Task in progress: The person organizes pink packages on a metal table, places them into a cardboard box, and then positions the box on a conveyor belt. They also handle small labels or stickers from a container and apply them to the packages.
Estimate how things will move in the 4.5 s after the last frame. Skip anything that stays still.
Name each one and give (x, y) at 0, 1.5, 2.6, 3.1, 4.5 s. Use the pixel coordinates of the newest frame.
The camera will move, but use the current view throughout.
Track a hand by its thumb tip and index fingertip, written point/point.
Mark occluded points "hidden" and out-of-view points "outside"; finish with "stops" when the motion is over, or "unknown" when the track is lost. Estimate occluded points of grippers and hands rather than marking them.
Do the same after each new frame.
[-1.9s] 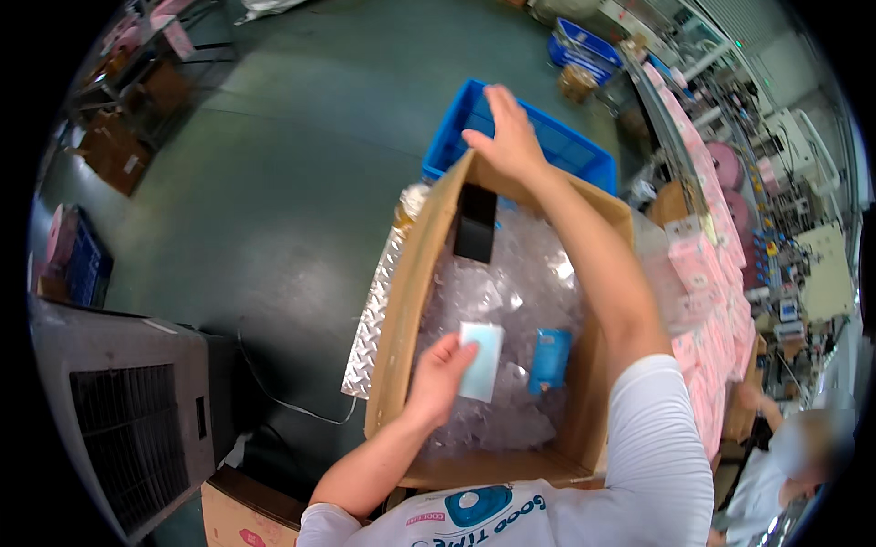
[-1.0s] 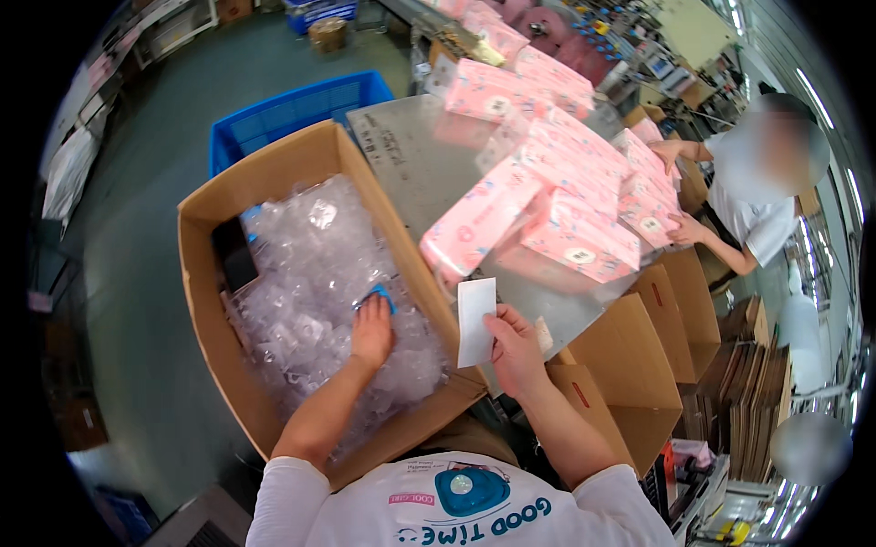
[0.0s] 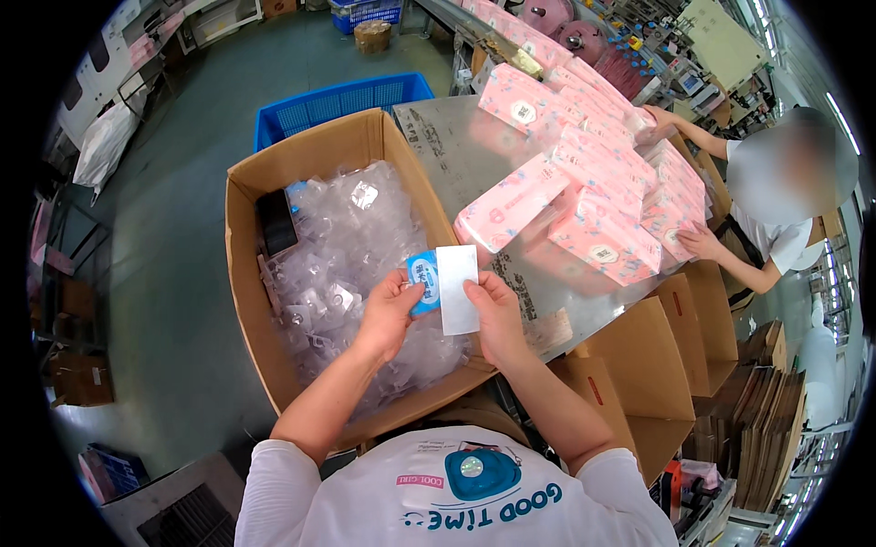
white card: (458, 289) (464, 295) (450, 286) (355, 216) hidden
small blue packet: (423, 282) (450, 238) (442, 242) (381, 242) (334, 188)
pink tissue pack: (512, 202) (512, 202) (512, 202) (512, 202) (527, 211)
left hand: (423, 284)/(427, 279) (452, 276)/(444, 273) (435, 275)/(434, 272) (362, 239)/(359, 245) (510, 237)/(509, 187)
right hand: (468, 284)/(461, 281) (470, 302)/(471, 281) (469, 258)/(481, 240) (475, 306)/(471, 293) (610, 265)/(618, 222)

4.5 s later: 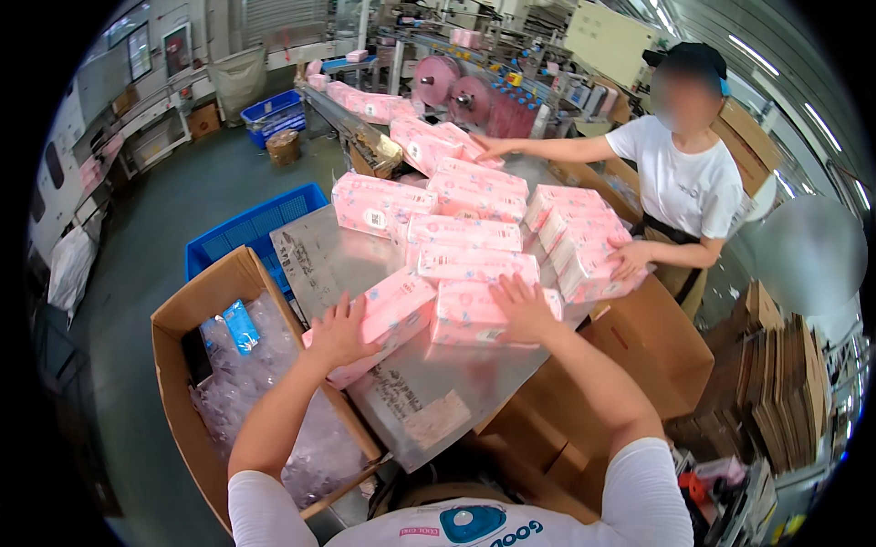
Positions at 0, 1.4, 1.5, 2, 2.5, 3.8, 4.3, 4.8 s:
pink tissue pack: (376, 317) (344, 261) (345, 281) (397, 270) (535, 409) hidden hidden hidden
pink tissue pack: (486, 313) (400, 243) (400, 243) (462, 279) (584, 425) hidden hidden hidden
pink tissue pack: (475, 265) (475, 265) (475, 265) (466, 322) (590, 453) hidden hidden hidden
pink tissue pack: (465, 232) (465, 232) (465, 232) (521, 306) (623, 464) hidden hidden hidden
pink tissue pack: (476, 200) (474, 197) (478, 215) (563, 300) (645, 479) hidden hidden hidden
pink tissue pack: (383, 206) (383, 206) (383, 206) (383, 206) (383, 206) (375, 231) (379, 221) (366, 242)
pink tissue pack: hidden (425, 188) (425, 188) (425, 188) (425, 188) (419, 232) (457, 288) (457, 293)
pink tissue pack: hidden hidden hidden hidden hidden (524, 219) (505, 281) (507, 294)
left hand: (372, 344)/(358, 297) (333, 296)/(328, 295) (337, 317)/(338, 316) (356, 300)/(364, 309) (505, 437)/(508, 429) (416, 211)/(401, 186) (452, 273)/(454, 232) (369, 226)/(339, 242)
right hand: (500, 335)/(495, 288) (482, 229)/(490, 193) (499, 247)/(509, 217) (567, 297)/(556, 310) (610, 515)/(612, 507) (539, 232)/(540, 199) (496, 270)/(508, 258) (492, 230)/(487, 199)

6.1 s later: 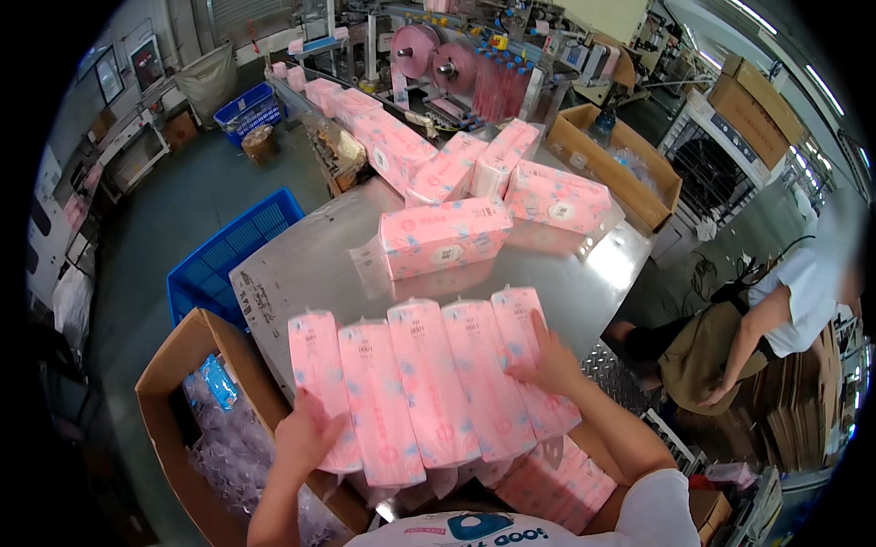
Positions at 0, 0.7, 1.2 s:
pink tissue pack: (322, 387) (317, 409) (317, 409)
pink tissue pack: (379, 401) (377, 419) (377, 419)
small clear plastic bag: hidden (262, 477) (552, 478)
left hand: (326, 412)/(292, 387) (259, 454)/(263, 457) (543, 476)/(540, 472)
right hand: (512, 372)/(543, 310) (586, 453)/(585, 443) (580, 473)/(570, 447)

